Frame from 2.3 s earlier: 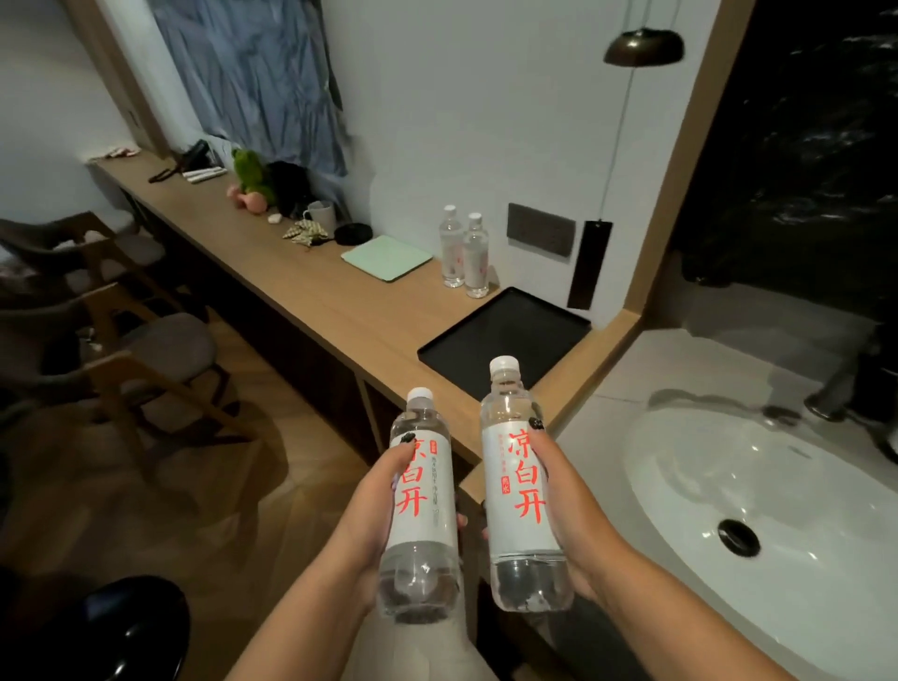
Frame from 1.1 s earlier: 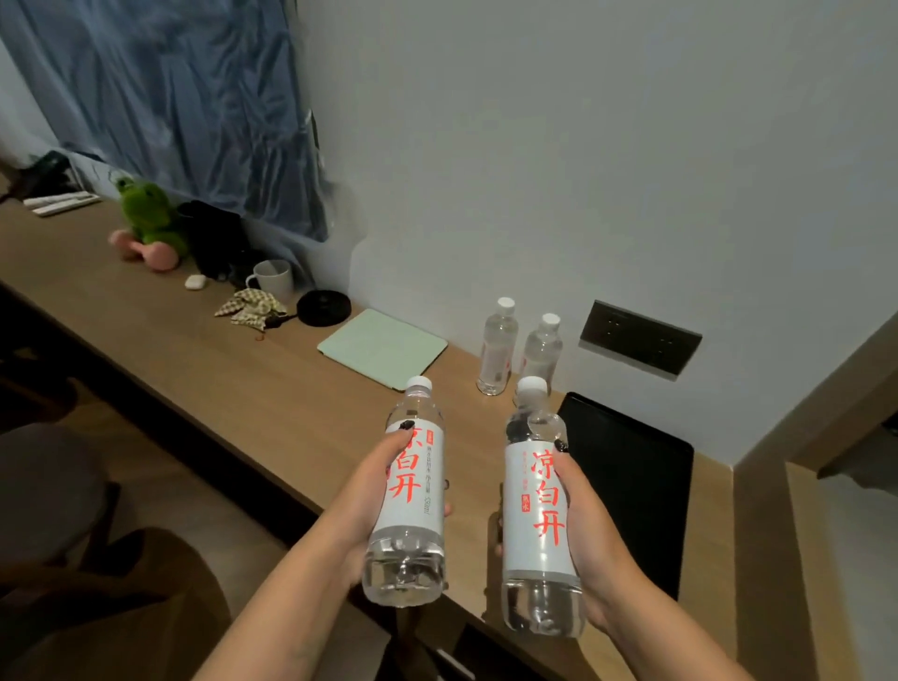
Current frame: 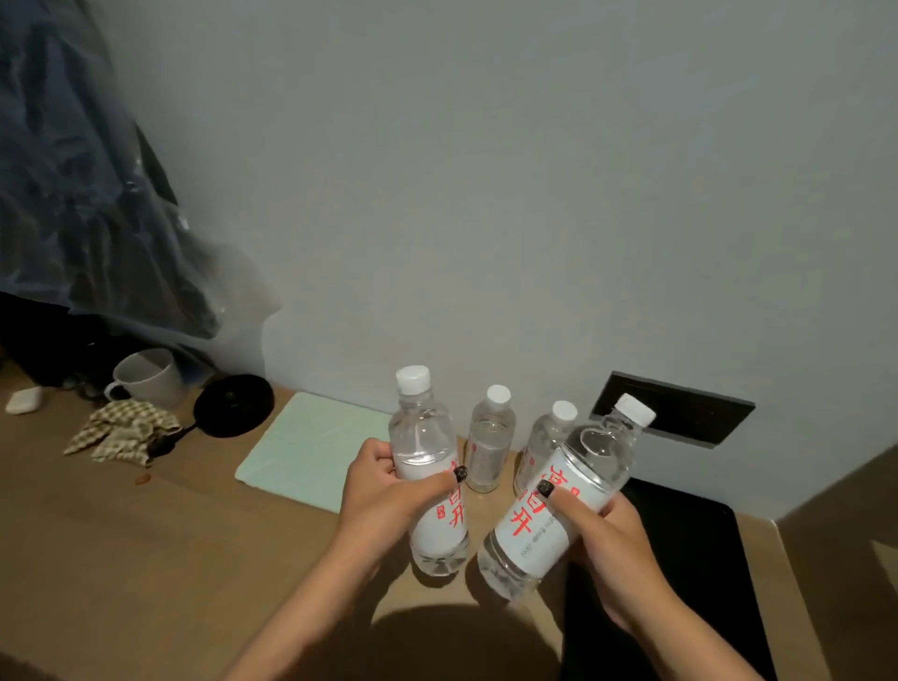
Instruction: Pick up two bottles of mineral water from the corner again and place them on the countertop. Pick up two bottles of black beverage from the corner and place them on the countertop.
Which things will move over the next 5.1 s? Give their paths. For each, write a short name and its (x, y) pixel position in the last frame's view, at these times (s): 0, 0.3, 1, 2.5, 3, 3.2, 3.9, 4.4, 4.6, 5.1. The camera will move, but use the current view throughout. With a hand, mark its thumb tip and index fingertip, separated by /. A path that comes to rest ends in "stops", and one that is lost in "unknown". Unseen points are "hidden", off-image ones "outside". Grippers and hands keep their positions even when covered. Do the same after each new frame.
clear water bottle with white cap: (429, 477) (447, 460) (454, 459) (445, 499) (445, 499) (445, 499) (445, 499) hidden hidden hidden
clear water bottle with white cap: (564, 498) (545, 489) (520, 486) (512, 503) (512, 503) (512, 503) (512, 503) hidden hidden hidden
left hand: (455, 482)/(416, 455) (473, 487)/(437, 452) (470, 488)/(448, 449) (569, 485)/(560, 411) (521, 567)/(544, 469) (549, 670)/(588, 547) unknown
right hand: (542, 502)/(545, 479) (508, 498)/(534, 470) (492, 492)/(513, 468) (722, 539)/(743, 463) outside/(876, 613) outside unknown

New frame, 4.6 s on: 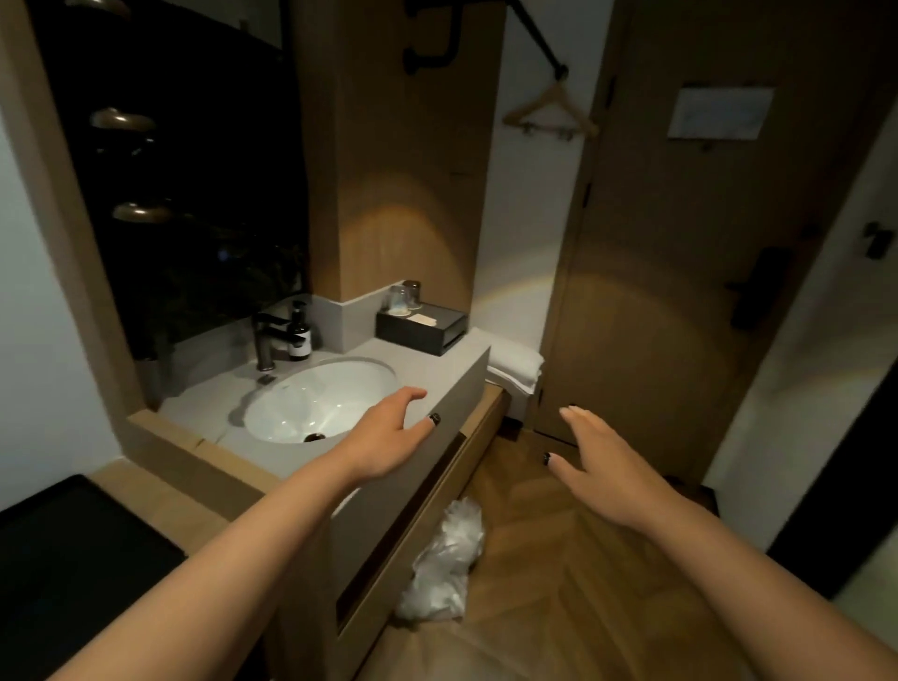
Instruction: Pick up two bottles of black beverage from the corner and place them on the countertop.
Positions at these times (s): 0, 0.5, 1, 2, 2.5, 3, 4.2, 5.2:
left hand: (436, 414)/(426, 385) (502, 380)/(496, 357) (521, 325)/(515, 307) (546, 313)/(539, 303) (508, 313)/(499, 306) (483, 322)/(475, 319) (468, 377)/(459, 375) (454, 361)/(449, 363)
right hand: (543, 449)/(556, 399) (574, 401)/(585, 366) (563, 338)/(573, 317) (572, 317)/(572, 307) (539, 307)/(536, 302) (511, 308)/(507, 306) (484, 365)/(477, 367) (482, 371)/(475, 369)

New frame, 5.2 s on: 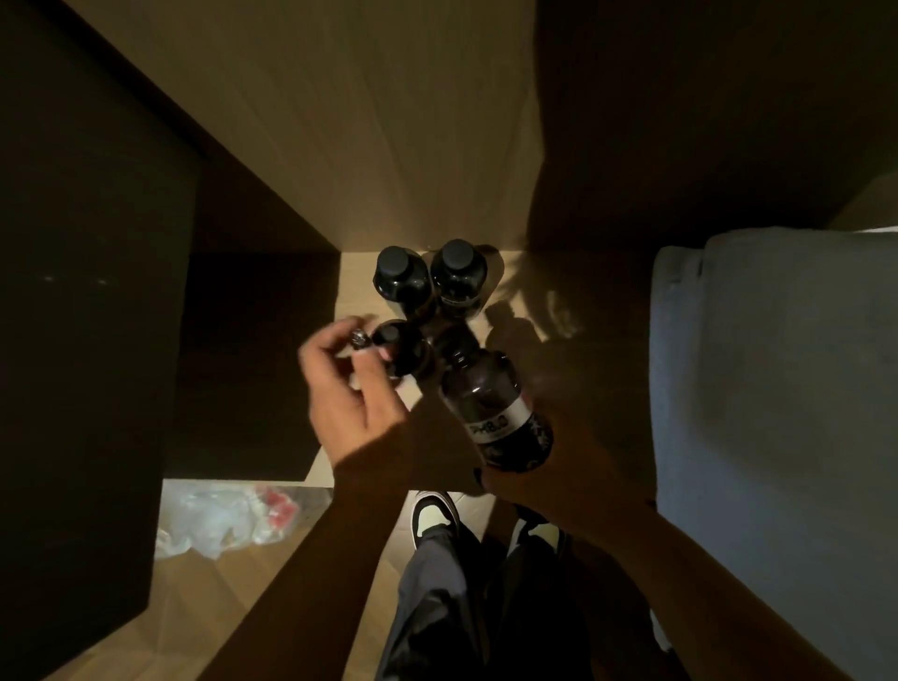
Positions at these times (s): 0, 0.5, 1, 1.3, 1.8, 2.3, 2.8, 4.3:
black soda water bottle: (492, 403) (570, 408) (580, 408) hidden hidden hidden hidden hidden
black soda water bottle: (401, 350) (401, 350) (333, 393) hidden hidden hidden hidden hidden
left hand: (369, 342)/(359, 320) (437, 366)/(397, 329) (335, 358)/(337, 335) unknown
right hand: (481, 478)/(494, 432) (530, 454)/(546, 430) (519, 477)/(531, 453) unknown

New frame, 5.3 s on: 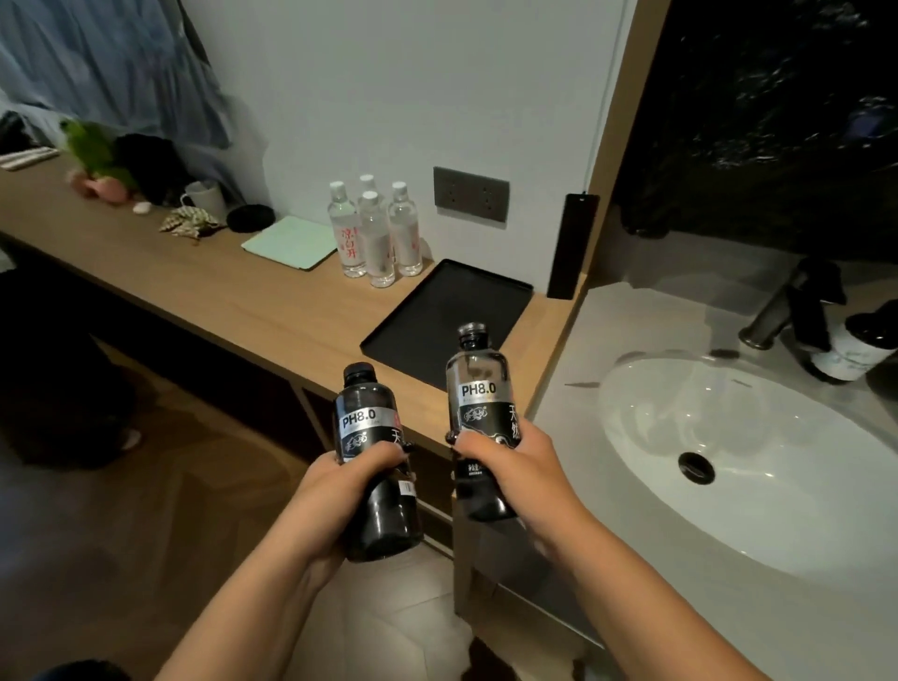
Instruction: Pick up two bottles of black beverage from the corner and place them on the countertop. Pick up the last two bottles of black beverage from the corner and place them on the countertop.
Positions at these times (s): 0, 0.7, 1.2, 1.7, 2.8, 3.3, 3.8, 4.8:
black soda water bottle: (481, 423) (399, 291) (385, 260) (359, 243) (370, 264) (367, 267) (367, 267) hidden
black soda water bottle: (373, 463) (326, 303) (315, 258) (315, 242) (340, 259) (342, 258) (342, 258) hidden
left hand: (408, 457)/(402, 453) (340, 283)/(346, 297) (318, 227)/(328, 246) (323, 241)/(320, 234) (340, 264)/(345, 249) (333, 221)/(344, 192) (362, 262)/(400, 222) outside
right hand: (450, 440)/(465, 414) (382, 288)/(387, 294) (369, 249)/(377, 259) (345, 244)/(359, 240) (351, 269)/(372, 260) (360, 257)/(389, 246) (382, 302)/(427, 284) outside

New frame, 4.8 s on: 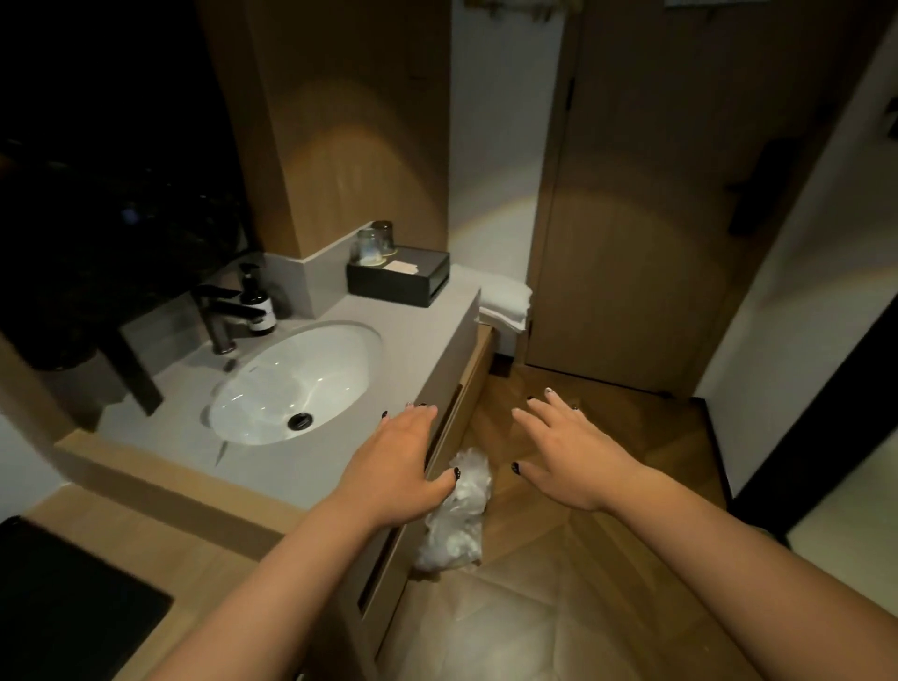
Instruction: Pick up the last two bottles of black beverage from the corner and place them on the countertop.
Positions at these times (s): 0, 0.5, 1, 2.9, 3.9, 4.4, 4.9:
left hand: (461, 462)/(439, 392) (525, 406)/(511, 357) (532, 318)/(522, 290) (475, 256)/(458, 248) (441, 291)/(423, 294) (426, 321)/(413, 320) (426, 309)/(418, 310)
right hand: (512, 459)/(510, 400) (562, 406)/(561, 362) (565, 321)/(566, 295) (509, 234)/(501, 230) (460, 274)/(454, 275) (450, 303)/(446, 306) (446, 300)/(441, 301)

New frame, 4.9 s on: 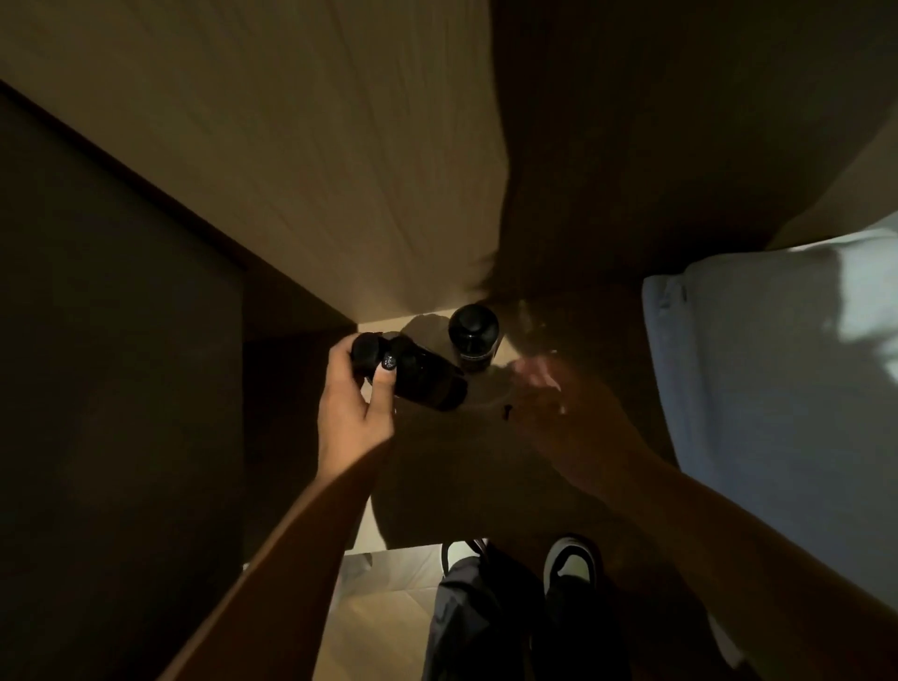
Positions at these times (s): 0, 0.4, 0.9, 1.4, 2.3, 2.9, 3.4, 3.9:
black soda water bottle: (411, 371) (430, 381) (586, 364) (626, 366) hidden hidden hidden hidden
black soda water bottle: (474, 337) (474, 337) (474, 337) (472, 329) (891, 256) hidden hidden hidden
left hand: (391, 359)/(374, 331) (389, 350)/(385, 336) (458, 345)/(430, 325) (490, 332)/(452, 315) (709, 24)/(878, 83) unknown
right hand: (505, 399)/(498, 375) (438, 428)/(465, 345) (543, 401)/(564, 365) (584, 379)/(594, 362) unknown

